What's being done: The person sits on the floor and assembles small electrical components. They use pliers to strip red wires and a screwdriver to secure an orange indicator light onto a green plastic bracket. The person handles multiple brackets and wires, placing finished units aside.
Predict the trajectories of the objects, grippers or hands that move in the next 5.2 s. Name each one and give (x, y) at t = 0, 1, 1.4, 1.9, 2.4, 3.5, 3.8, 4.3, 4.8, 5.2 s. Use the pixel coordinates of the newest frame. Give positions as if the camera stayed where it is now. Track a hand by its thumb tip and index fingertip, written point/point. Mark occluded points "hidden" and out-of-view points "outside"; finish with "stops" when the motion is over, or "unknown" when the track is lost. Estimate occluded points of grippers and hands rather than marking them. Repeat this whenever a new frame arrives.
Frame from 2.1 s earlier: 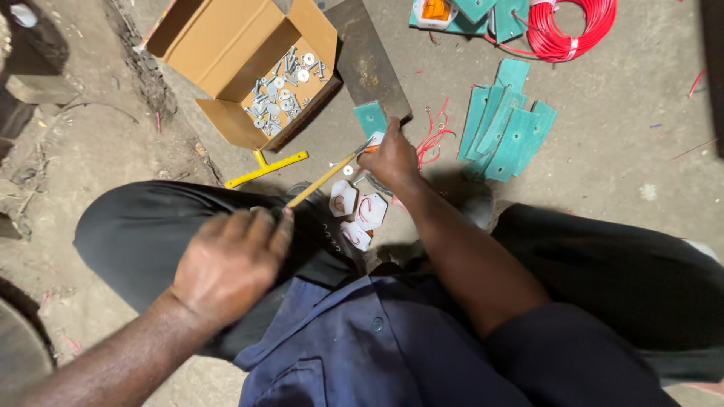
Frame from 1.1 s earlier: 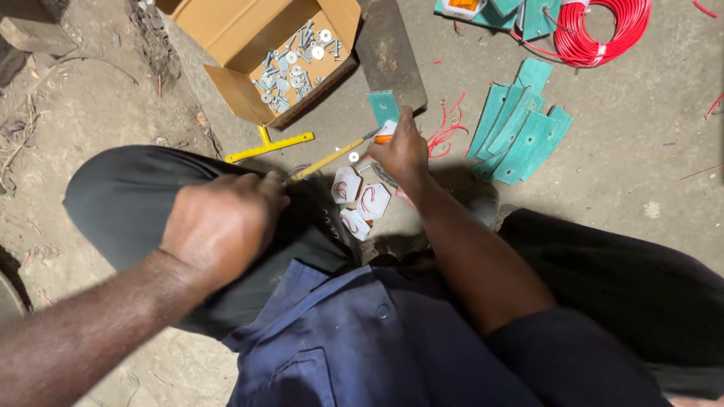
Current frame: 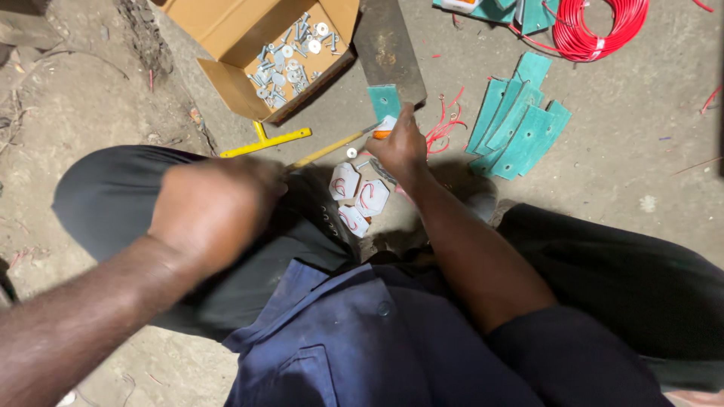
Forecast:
screwdriver with green handle and yellow shaft: (302, 163) (304, 161) (309, 170) (301, 168) (300, 176) (303, 185) (310, 173) (306, 164) (304, 164) (305, 186)
left hand: (268, 201)/(269, 174) (267, 199)/(275, 179) (277, 214)/(283, 187) (260, 212)/(265, 176) (267, 194)/(270, 183) (282, 212)/(284, 183) (281, 206)/(283, 176) (276, 201)/(284, 170) (271, 213)/(280, 183) (280, 212)/(279, 189)

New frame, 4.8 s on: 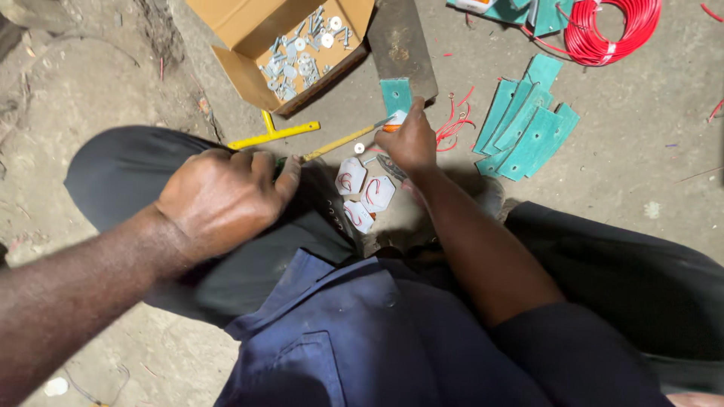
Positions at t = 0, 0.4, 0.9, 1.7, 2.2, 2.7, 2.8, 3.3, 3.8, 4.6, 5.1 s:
screwdriver with green handle and yellow shaft: (316, 154) (315, 176) (313, 181) (314, 159) (323, 172) (316, 178) (319, 170) (316, 174) (321, 179) (321, 161) (318, 171)
left hand: (280, 201)/(290, 172) (289, 200)/(289, 178) (293, 200)/(292, 190) (277, 214)/(294, 184) (287, 210)/(295, 194) (292, 197)/(292, 187) (289, 203)/(292, 185) (297, 204)/(297, 176) (298, 199)/(296, 184) (284, 195)/(294, 170) (298, 195)/(302, 164)

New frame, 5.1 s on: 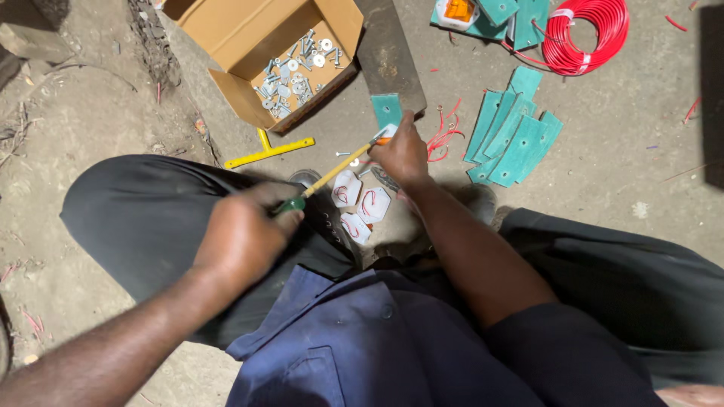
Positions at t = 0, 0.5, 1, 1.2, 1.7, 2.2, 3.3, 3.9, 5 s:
screwdriver with green handle and yellow shaft: (316, 187) (319, 191) (312, 187) (323, 179) (306, 158) (358, 37) (348, 154) (327, 210) (312, 198)
green bracket with orange indicator light: (388, 135) (389, 133) (389, 133) (392, 131) (419, 115) (397, 158) (414, 135) (406, 133) (389, 136)
left hand: (296, 210)/(299, 180) (303, 217)/(300, 199) (297, 205)/(293, 189) (296, 211)/(303, 193) (284, 199)/(278, 175) (366, 95)/(344, 86) (339, 200)/(323, 174) (315, 246)/(311, 216) (284, 215)/(296, 220)
right hand: (372, 148)/(402, 119) (372, 150)/(402, 119) (374, 147)/(403, 115) (377, 146)/(407, 114) (402, 107)/(417, 94) (397, 163)/(380, 119) (397, 139)/(424, 110) (385, 137)/(420, 109) (374, 140)/(398, 116)

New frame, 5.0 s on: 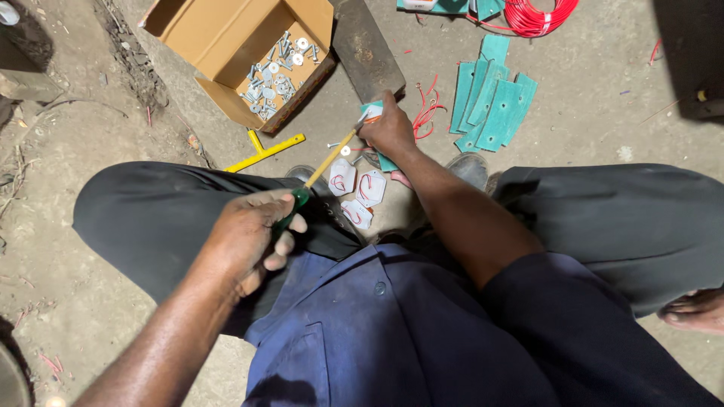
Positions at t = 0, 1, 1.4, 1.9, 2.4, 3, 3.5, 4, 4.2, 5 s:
screwdriver with green handle and yellow shaft: (312, 180) (306, 173) (304, 179) (302, 179) (303, 175) (296, 169) (299, 167) (295, 166) (291, 150) (295, 160)
left hand: (288, 199)/(299, 204) (291, 204)/(289, 181) (290, 194)/(292, 199) (284, 189)/(283, 192) (293, 184)/(286, 176) (279, 180)/(271, 184) (271, 175)/(272, 179) (270, 173)/(260, 177) (257, 188)/(264, 159) (271, 193)/(269, 174)

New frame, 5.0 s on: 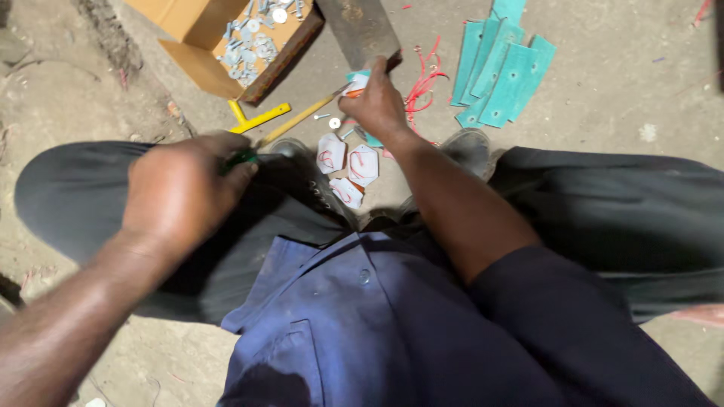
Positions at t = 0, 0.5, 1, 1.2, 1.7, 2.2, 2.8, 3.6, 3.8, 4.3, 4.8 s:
screwdriver with green handle and yellow shaft: (271, 136) (278, 140) (276, 141) (281, 157) (279, 160) (275, 160) (279, 169) (281, 155) (278, 146) (281, 143) (288, 166)
left hand: (245, 174)/(242, 152) (246, 191)/(254, 162) (245, 188)/(258, 156) (257, 175)/(260, 172) (257, 177)/(262, 182) (252, 177)/(252, 174) (257, 191)/(258, 188) (259, 197)/(259, 185) (257, 179)/(255, 166) (253, 186)/(252, 172) (272, 188)/(271, 182)
right hand: (346, 101)/(375, 65) (345, 100)/(373, 64) (344, 100)/(376, 60) (346, 100)/(379, 57) (343, 107)/(368, 66) (342, 111)/(366, 73) (341, 111)/(367, 75) (349, 111)/(372, 73) (348, 107)/(372, 69) (353, 110)/(374, 71) (355, 112)/(376, 70)

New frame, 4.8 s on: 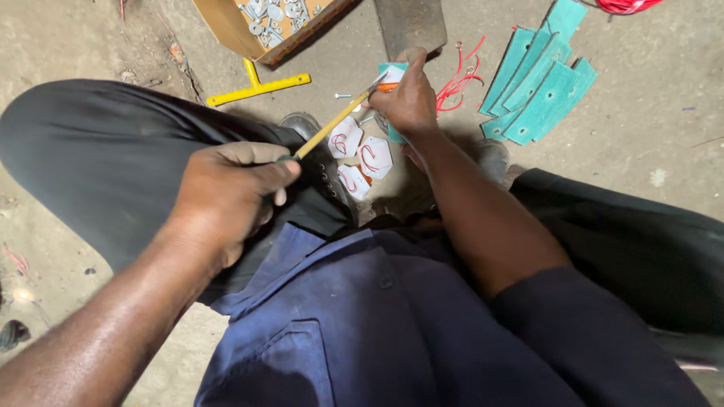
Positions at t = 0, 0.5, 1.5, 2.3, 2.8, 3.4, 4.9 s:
screwdriver with green handle and yellow shaft: (307, 148) (311, 143) (305, 133) (302, 126) (311, 141) (310, 147) (312, 149)
left hand: (286, 170)/(285, 162) (282, 164)/(280, 153) (272, 175)/(275, 153) (268, 175)/(274, 149) (291, 171)/(295, 142) (289, 165)/(290, 147) (286, 177)/(290, 140)

